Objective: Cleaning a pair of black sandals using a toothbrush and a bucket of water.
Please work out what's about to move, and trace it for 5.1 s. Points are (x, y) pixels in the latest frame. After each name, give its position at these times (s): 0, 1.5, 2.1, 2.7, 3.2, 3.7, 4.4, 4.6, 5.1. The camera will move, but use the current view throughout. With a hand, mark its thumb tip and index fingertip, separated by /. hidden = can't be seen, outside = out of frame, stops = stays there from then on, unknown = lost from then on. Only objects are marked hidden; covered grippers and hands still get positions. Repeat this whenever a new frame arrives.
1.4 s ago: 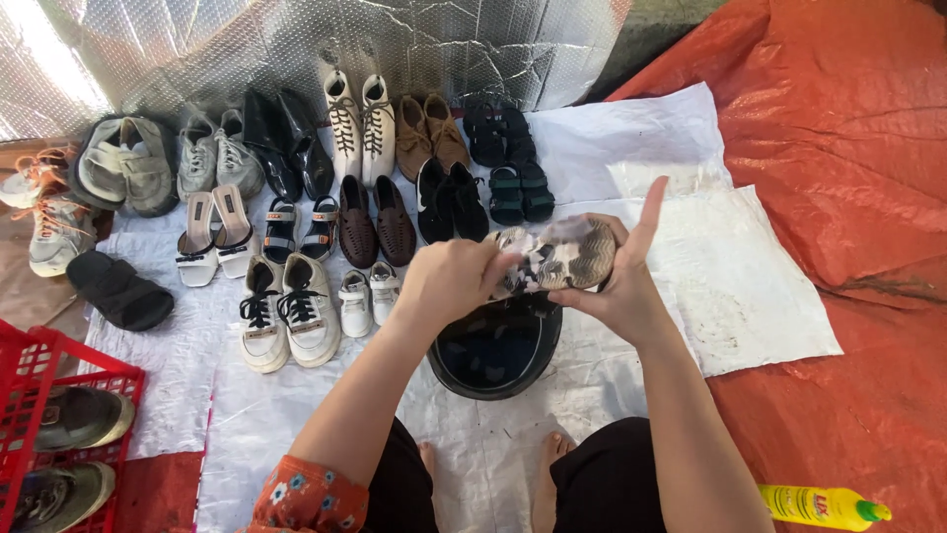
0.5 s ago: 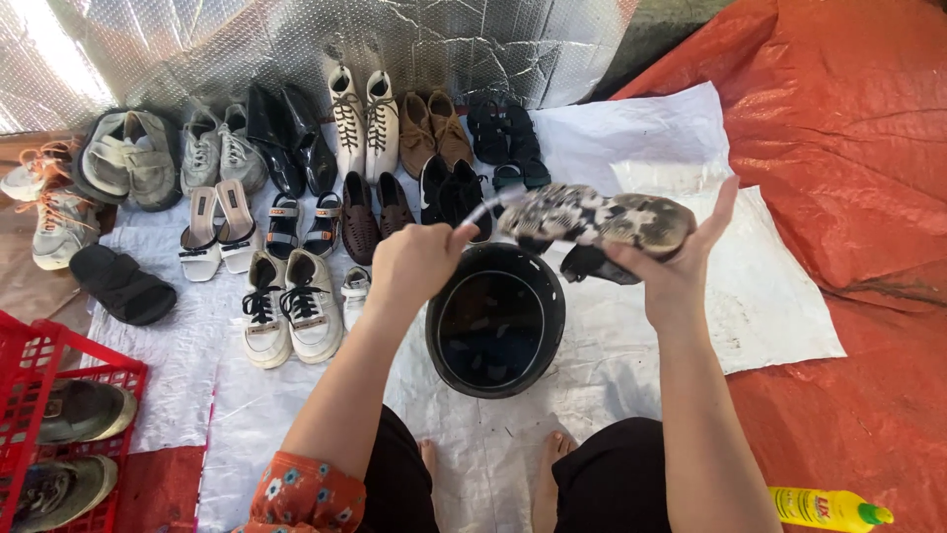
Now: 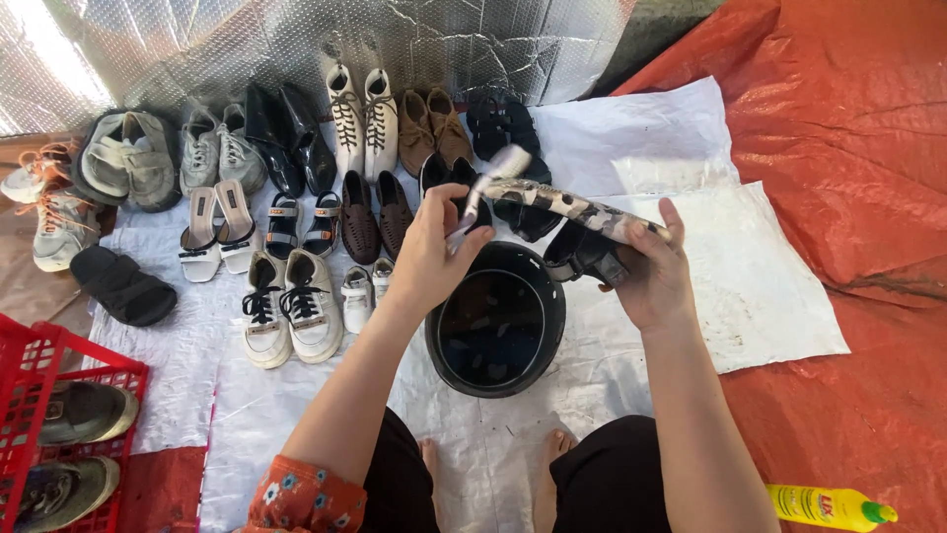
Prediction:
black child's sandal with camouflage sole: (577, 222) (555, 210) (570, 223) (585, 181) (547, 190) (584, 170) (573, 184) (588, 178) (622, 167)
white toothbrush: (482, 188) (439, 165) (479, 215) (514, 209) (491, 206) (515, 201) (540, 240) (560, 252) (526, 228)
left hand: (487, 230)/(460, 203) (438, 195)/(455, 243) (463, 226)/(444, 245) (486, 244)/(481, 250) (483, 235)/(478, 241) (490, 243)/(489, 250) (531, 264)/(519, 275) (540, 275)/(533, 285) (511, 255)/(501, 262)
right hand: (634, 226)/(662, 202) (613, 235)/(599, 224) (623, 245)/(621, 227) (611, 233)/(622, 214) (559, 258)/(592, 223) (607, 235)/(634, 213) (570, 232)/(608, 238) (582, 228)/(620, 227) (635, 211)/(642, 224)

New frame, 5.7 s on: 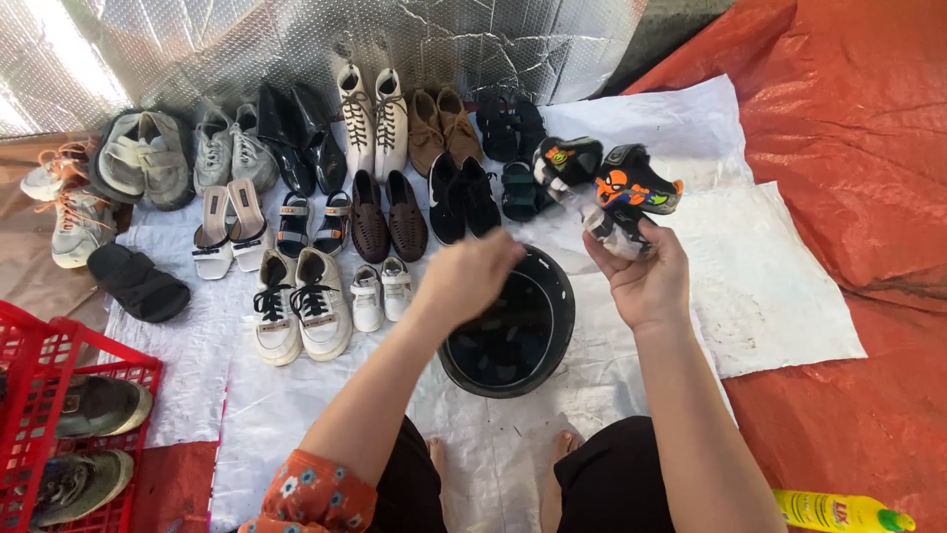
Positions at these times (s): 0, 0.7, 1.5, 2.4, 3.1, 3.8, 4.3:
black child's sandal with camouflage sole: (607, 190) (608, 189) (566, 216) (581, 212) (577, 210) (548, 276) (526, 373)
white toothbrush: (504, 200) (472, 173) (492, 176) (500, 192) (512, 196) (495, 200) (494, 261)
left hand: (509, 245)/(498, 253) (469, 212)/(458, 230) (468, 210)/(465, 233) (477, 225)/(472, 243) (494, 234)/(489, 243) (471, 234)/(463, 251) (469, 273)/(462, 283)
right hand: (644, 220)/(635, 217) (659, 225)/(644, 223) (608, 255)/(611, 197) (627, 252)/(628, 201) (629, 252)/(635, 205) (601, 285)/(576, 241) (548, 343)/(524, 326)

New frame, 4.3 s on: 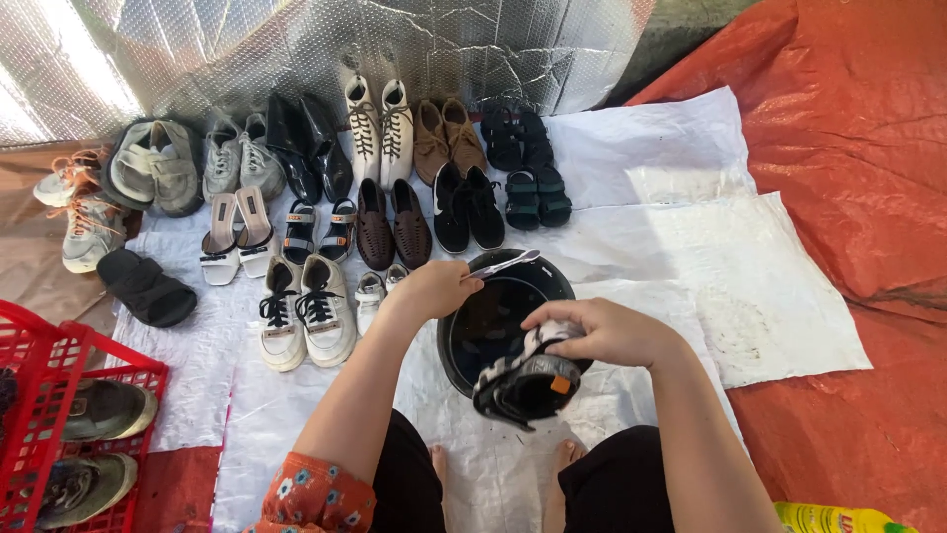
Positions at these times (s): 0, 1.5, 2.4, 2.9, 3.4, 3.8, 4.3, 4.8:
black child's sandal with camouflage sole: (528, 378) (596, 220) (582, 231) (589, 208) (633, 201) (626, 200) (628, 202) (607, 206)
white toothbrush: (497, 266) (559, 242) (552, 242) (499, 193) (503, 180) (563, 277) (545, 223) (468, 166)
left hand: (472, 278)/(465, 288) (524, 262)/(510, 279) (523, 256)/(503, 281) (482, 222)/(470, 256) (485, 219)/(473, 245) (560, 286)/(537, 290) (528, 254)/(513, 264) (471, 210)/(481, 226)
right hand: (550, 348)/(526, 331) (636, 233)/(658, 201) (619, 238)/(635, 207) (647, 220)/(632, 222) (666, 231)/(654, 229) (664, 231)/(647, 227) (671, 228)/(653, 225) (649, 230)/(634, 228)

